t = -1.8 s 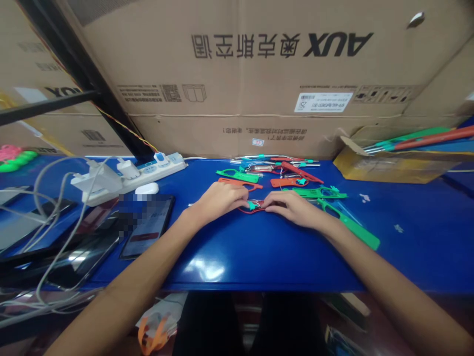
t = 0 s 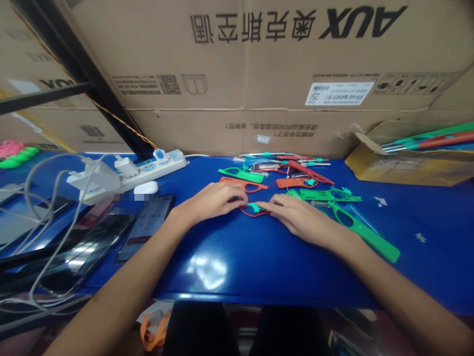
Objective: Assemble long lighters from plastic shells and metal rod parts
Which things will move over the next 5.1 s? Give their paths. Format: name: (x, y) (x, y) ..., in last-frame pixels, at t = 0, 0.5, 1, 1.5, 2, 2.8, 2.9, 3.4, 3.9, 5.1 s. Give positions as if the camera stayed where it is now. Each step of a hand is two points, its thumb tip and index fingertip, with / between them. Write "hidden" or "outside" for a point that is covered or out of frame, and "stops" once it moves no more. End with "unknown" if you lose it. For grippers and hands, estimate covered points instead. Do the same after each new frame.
left hand: (245, 202)/(246, 205) (247, 215)/(249, 212) (248, 215)/(246, 211) (251, 215)/(250, 212) (251, 216)/(249, 211) (251, 218)/(250, 209) (251, 218)/(251, 210) (253, 215)/(255, 211) (252, 214)/(253, 210) (253, 210)/(252, 209)
right hand: (274, 213)/(255, 206) (269, 209)/(260, 208) (266, 205)/(263, 209) (277, 206)/(270, 211) (277, 204)/(266, 206) (266, 199)/(265, 204) (268, 202)/(264, 205) (267, 214)/(263, 212) (267, 212)/(265, 213) (268, 207)/(264, 207)

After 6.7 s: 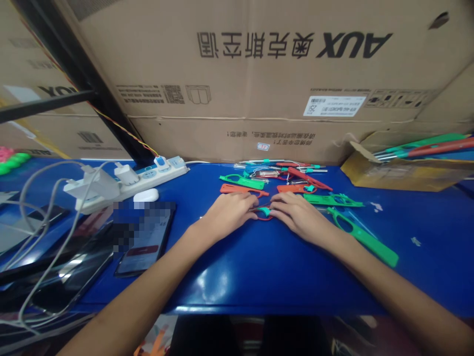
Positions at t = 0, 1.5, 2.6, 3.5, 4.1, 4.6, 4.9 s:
small translucent plastic piece: hidden hidden (376, 206) (298, 183) (279, 193) (276, 202) (278, 204)
left hand: (255, 215)/(254, 208) (254, 197)/(248, 193) (255, 184)/(255, 185) (265, 187)/(266, 185) (277, 198)/(274, 195) (271, 204)/(272, 201) (270, 205)/(275, 201)
right hand: (271, 213)/(267, 212) (314, 184)/(308, 177) (366, 188)/(392, 199) (303, 186)/(301, 187) (289, 198)/(281, 194) (282, 206)/(290, 202) (282, 207)/(294, 205)

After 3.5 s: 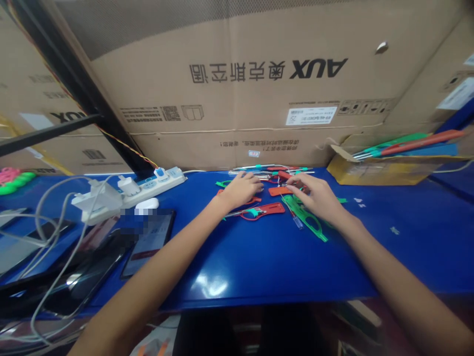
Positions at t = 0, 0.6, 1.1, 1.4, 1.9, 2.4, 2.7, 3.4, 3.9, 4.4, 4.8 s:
small translucent plastic piece: (284, 184) (267, 194) (265, 202) (267, 203) (267, 208) (266, 213) (266, 216) (261, 205) stops
left hand: (258, 190)/(259, 188) (266, 198)/(263, 196) (261, 203)/(262, 201) (260, 205)/(265, 201) (261, 207)/(266, 208) (259, 211)/(266, 215) (259, 211)/(264, 220) (256, 208)/(262, 208) (256, 210)/(263, 208) (259, 212)/(266, 206) (260, 212)/(266, 207)
right hand: (289, 186)/(288, 188) (276, 197)/(268, 194) (269, 204)/(277, 201) (269, 205)/(280, 203) (269, 207)/(291, 209) (267, 214)/(300, 216) (265, 216)/(300, 217) (262, 208)/(266, 206) (264, 207)/(264, 207) (267, 204)/(267, 205) (267, 205)/(271, 198)

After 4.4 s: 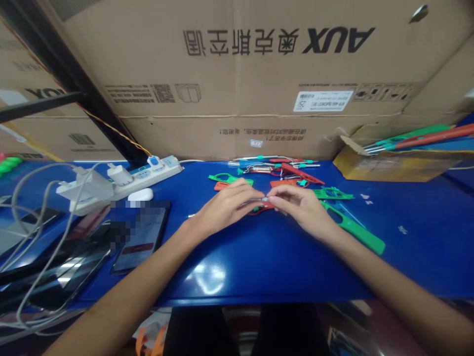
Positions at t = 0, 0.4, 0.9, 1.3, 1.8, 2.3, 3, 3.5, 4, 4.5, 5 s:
small translucent plastic piece: (265, 199) (266, 201) (269, 202) (262, 184) (274, 189) (273, 186) (262, 200) stops
left hand: (261, 208)/(268, 202) (261, 208)/(268, 202) (265, 207)/(269, 206) (261, 194)/(266, 189) (266, 196)/(277, 188) (254, 193)/(255, 194) (255, 204)/(252, 205) (257, 201)/(255, 206) stops
right hand: (269, 199)/(269, 201) (270, 201)/(274, 193) (270, 202)/(291, 199) (277, 187)/(278, 186) (266, 200)/(263, 188) (274, 197)/(270, 192) (269, 209)/(261, 202) (272, 210)/(267, 207) stops

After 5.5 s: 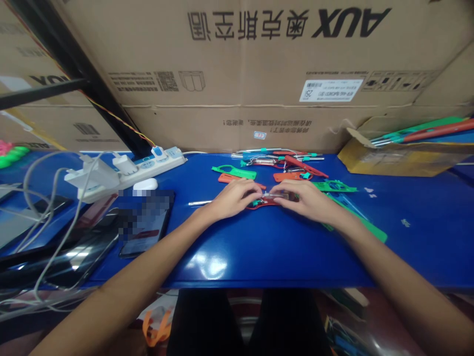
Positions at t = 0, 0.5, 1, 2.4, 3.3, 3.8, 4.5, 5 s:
left hand: (263, 194)/(262, 199) (262, 196)/(262, 201) (261, 194)/(262, 198) (254, 217)/(257, 197) (255, 213)/(252, 201) (256, 214)/(252, 202) (256, 213)/(252, 201) (257, 212)/(252, 196)
right hand: (274, 199)/(269, 196) (273, 200)/(266, 198) (273, 200)/(266, 197) (272, 198)/(267, 195) (275, 200)/(268, 198) (276, 199)/(265, 198) (275, 201)/(267, 202) (273, 202)/(258, 198)

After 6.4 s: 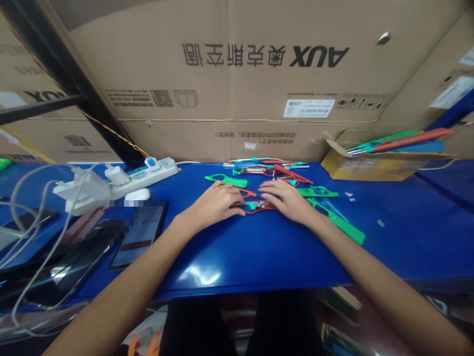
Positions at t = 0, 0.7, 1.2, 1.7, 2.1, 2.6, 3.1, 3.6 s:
red lighter cover shell: (292, 174) (270, 164) (232, 176) (255, 193) (268, 197) (266, 203) stops
left hand: (247, 213)/(245, 204) (231, 185)/(229, 186) (251, 187)/(244, 160) (251, 203)/(248, 191) (242, 201)/(245, 195) (240, 206)/(242, 204) stops
right hand: (263, 195)/(256, 193) (273, 158)/(272, 164) (252, 179)/(240, 183) (260, 203)/(251, 186) (273, 202)/(266, 193) (270, 209)/(265, 202) stops

